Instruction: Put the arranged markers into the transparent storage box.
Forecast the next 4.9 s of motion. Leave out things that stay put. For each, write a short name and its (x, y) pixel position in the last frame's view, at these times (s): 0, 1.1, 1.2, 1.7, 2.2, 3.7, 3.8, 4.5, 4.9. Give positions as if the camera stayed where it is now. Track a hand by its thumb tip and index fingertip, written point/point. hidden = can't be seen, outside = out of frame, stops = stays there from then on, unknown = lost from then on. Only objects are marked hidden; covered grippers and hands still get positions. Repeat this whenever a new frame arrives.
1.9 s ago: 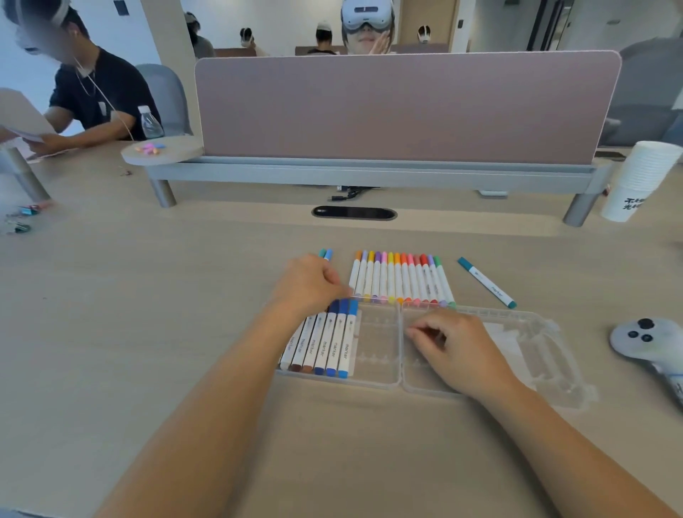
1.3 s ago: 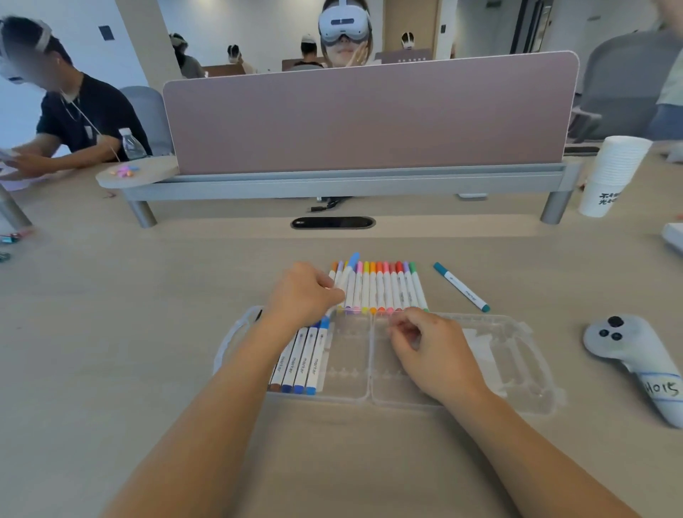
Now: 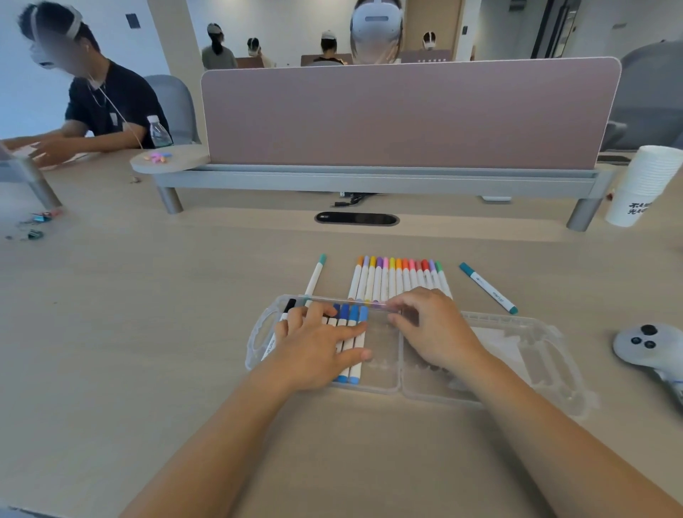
dark teal marker: (489, 288) (489, 288) (489, 288) (487, 284) (387, 307) (372, 346) (371, 348) (365, 349) (365, 349)
mint green marker: (315, 279) (325, 271) (330, 268) (356, 273) (353, 277) (353, 277) (353, 277) (350, 282) (351, 259)
left hand: (370, 348)/(367, 320) (317, 284)/(317, 274) (325, 283)/(324, 274) (356, 270)/(355, 253) (391, 300)/(393, 299) (376, 321)/(360, 301) (378, 321)/(366, 301) (381, 325)/(380, 314) (379, 323)/(379, 314)
right hand: (387, 313)/(383, 302) (419, 337)/(411, 330) (427, 323)/(420, 318) (496, 294)/(501, 290) (383, 339)/(387, 332) (372, 361)/(361, 352) (374, 360)/(362, 352) (348, 248)/(359, 253) (353, 227)/(357, 224)

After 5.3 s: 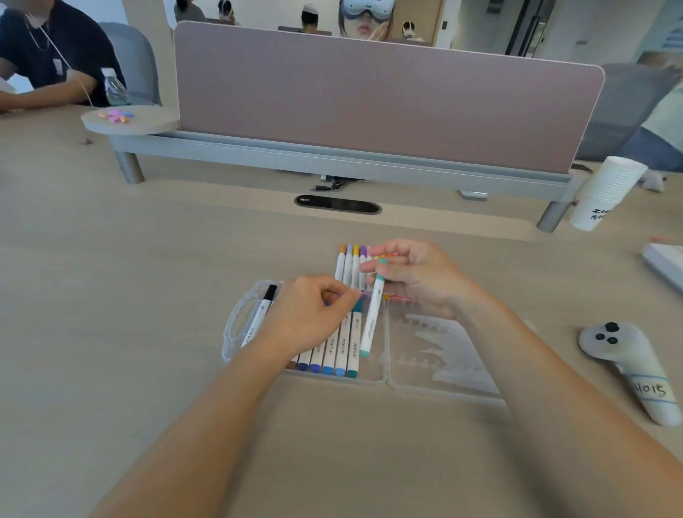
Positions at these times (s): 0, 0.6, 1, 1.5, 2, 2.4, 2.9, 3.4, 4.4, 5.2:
mint green marker: (374, 309) (361, 332) (366, 334) stops
green marker: (428, 273) (428, 273) (428, 273) (428, 273) (442, 267) (386, 319) (378, 338) stops
red marker: (414, 272) (414, 272) (414, 272) (414, 272) (414, 272) (414, 272) (414, 272) (414, 272) (416, 281) (400, 339)
left hand: (357, 291)/(354, 301) (379, 324)/(362, 323) (384, 338)/(372, 298) (383, 340)/(367, 301) (383, 337)/(365, 301) (376, 290)/(373, 271) (377, 321)/(376, 293) (386, 335)/(385, 313) (388, 336)/(382, 292) (377, 310)/(371, 285)
right hand: (376, 270)/(368, 259) (364, 291)/(358, 284) (362, 294)/(357, 283) (434, 270)/(444, 265) (437, 267)/(447, 276) (386, 325)/(374, 317) (386, 325)/(387, 309) (395, 322)/(390, 314) (410, 244)/(414, 255) (394, 294)/(399, 289)

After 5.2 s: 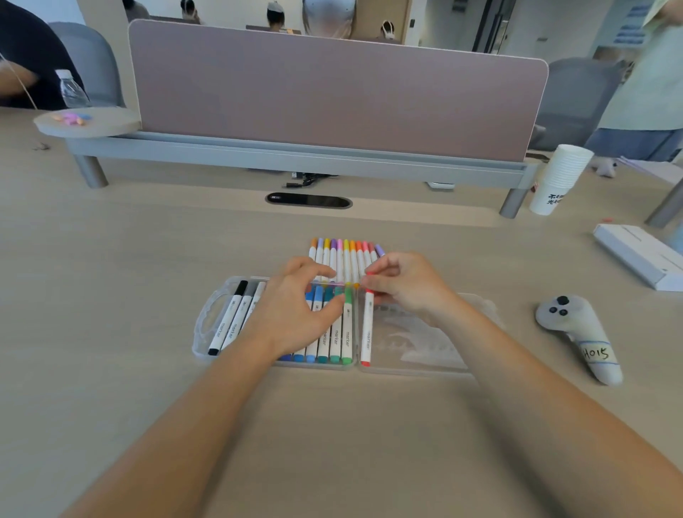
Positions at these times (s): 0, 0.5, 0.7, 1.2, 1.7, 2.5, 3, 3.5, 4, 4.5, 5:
red-orange marker: (360, 258) (360, 258) (360, 258) (360, 258) (361, 250) (377, 329) stops
dusty pink marker: (374, 253) (374, 253) (374, 253) (374, 253) (374, 253) (374, 253) (374, 253) (374, 261) (400, 264) (393, 322) (391, 322)
left hand: (344, 297)/(338, 274) (375, 334)/(367, 298) (374, 338)/(367, 301) (373, 336)/(368, 295) (370, 335)/(367, 295) (375, 335)/(367, 302) (382, 342)/(380, 313) (388, 344)/(380, 299) (375, 317)/(373, 297) (358, 304)/(343, 320) (357, 305)/(342, 317)
right hand: (361, 282)/(366, 276) (350, 287)/(356, 285) (368, 270)/(369, 276) (370, 232)/(364, 240) (356, 224)/(363, 225) (358, 289)/(375, 290) (400, 246)/(405, 257) (365, 241)/(370, 248) (412, 231)/(405, 226) (381, 281)/(373, 279) (379, 283)/(377, 281)

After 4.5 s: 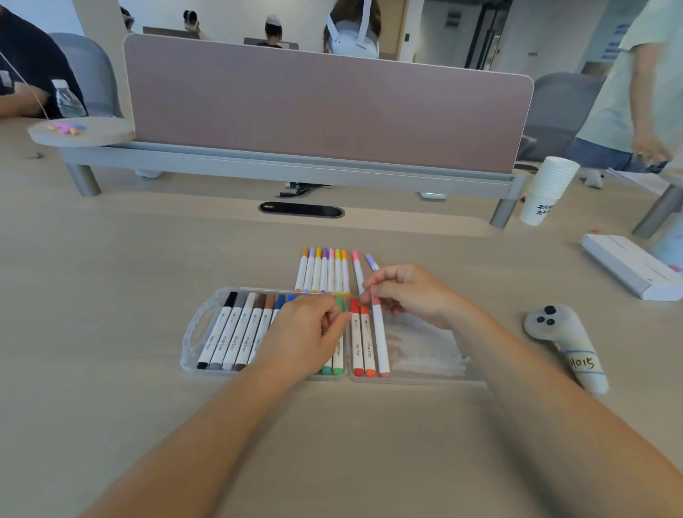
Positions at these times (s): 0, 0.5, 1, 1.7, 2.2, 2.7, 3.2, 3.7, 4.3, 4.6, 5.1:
dusty pink marker: (380, 332) (378, 331) (379, 337) (392, 345) stops
hot pink marker: (359, 272) (359, 272) (359, 272) (361, 270) (376, 259) (423, 324) (425, 337) (426, 342) (458, 341) stops
light pink marker: (331, 271) (331, 271) (331, 271) (331, 271) (331, 271) (331, 271) (331, 271) (331, 271) (354, 264) (368, 260) (426, 331)
left hand: (347, 314)/(331, 330) (346, 315)/(330, 327) (341, 317)/(335, 328) (393, 358)/(381, 317) (389, 355)/(381, 318) (380, 297)/(374, 280) (390, 301)/(386, 288) (389, 311)/(388, 303) (336, 282)/(331, 273) (363, 261)/(348, 277) (404, 339)/(393, 352)
right hand: (370, 291)/(363, 289) (368, 292)/(366, 291) (370, 302)/(368, 297) (361, 262)/(366, 267) (376, 261)/(383, 269) (400, 321)/(410, 322) (385, 348)/(392, 336) (386, 346)/(387, 349) (411, 319)/(415, 334) (421, 310)/(426, 326) (425, 314)/(402, 289)

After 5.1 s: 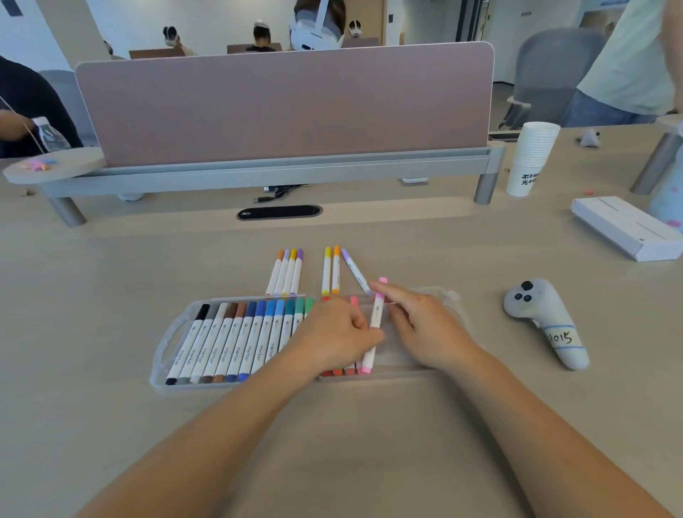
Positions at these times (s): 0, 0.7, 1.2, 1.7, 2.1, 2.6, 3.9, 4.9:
purple marker: (297, 272) (297, 272) (298, 266) (311, 261) (382, 307) (382, 325) (380, 336) (380, 336)
lavender marker: (355, 270) (355, 270) (355, 270) (355, 270) (355, 270) (355, 270) (353, 271) (398, 322)
left hand: (371, 333)/(357, 348) (377, 335)/(359, 345) (299, 275)/(292, 275) (322, 261)/(301, 273) (374, 319)/(352, 334) (389, 336)/(373, 337) (310, 280)/(315, 280) (396, 297)/(391, 271)
right hand: (393, 305)/(367, 283) (387, 323)/(358, 319) (388, 316)/(375, 300) (386, 314)/(376, 296) (395, 292)/(372, 269) (393, 310)/(363, 289) (366, 277)/(362, 273) (389, 334)/(396, 336)

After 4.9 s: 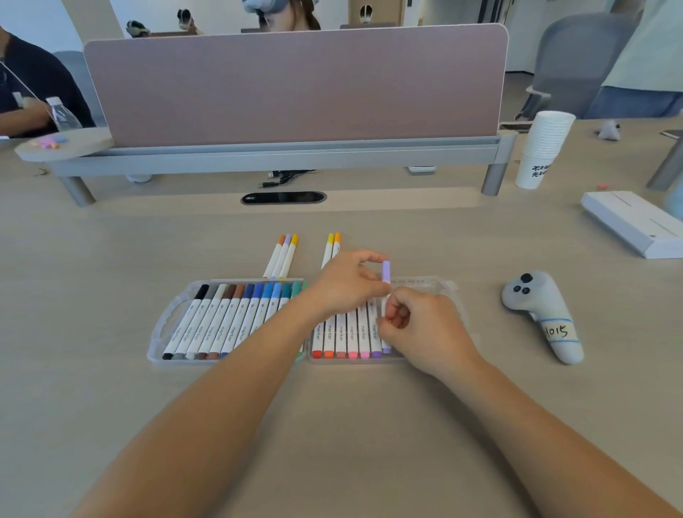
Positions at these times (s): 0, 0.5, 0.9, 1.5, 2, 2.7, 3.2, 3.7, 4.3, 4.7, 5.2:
pale lilac marker: (282, 256) (282, 256) (284, 243) (351, 258) (405, 308) (396, 309) (393, 317) stops
transparent storage box: (309, 320) (309, 320) (309, 320) (309, 320) (309, 320) (309, 320) (309, 320) (309, 320) (309, 320) (303, 320) (272, 324)
left hand: (391, 284)/(388, 258) (373, 281)/(370, 271) (274, 260)/(269, 253) (350, 269)/(344, 287) (406, 325)/(403, 332) (403, 320)/(381, 337) (405, 325)/(387, 284) (411, 329)/(396, 283) (407, 332)/(396, 290) (358, 270)/(348, 259) (266, 262)/(263, 250)
right hand: (383, 321)/(390, 323) (381, 320)/(383, 327) (390, 309)/(384, 317) (404, 292)/(393, 287) (406, 285)/(393, 272) (403, 289)/(393, 265) (392, 306)/(380, 284) (405, 309)/(405, 312) (415, 300)/(409, 301) (418, 289)/(413, 283) (401, 296)/(394, 296)

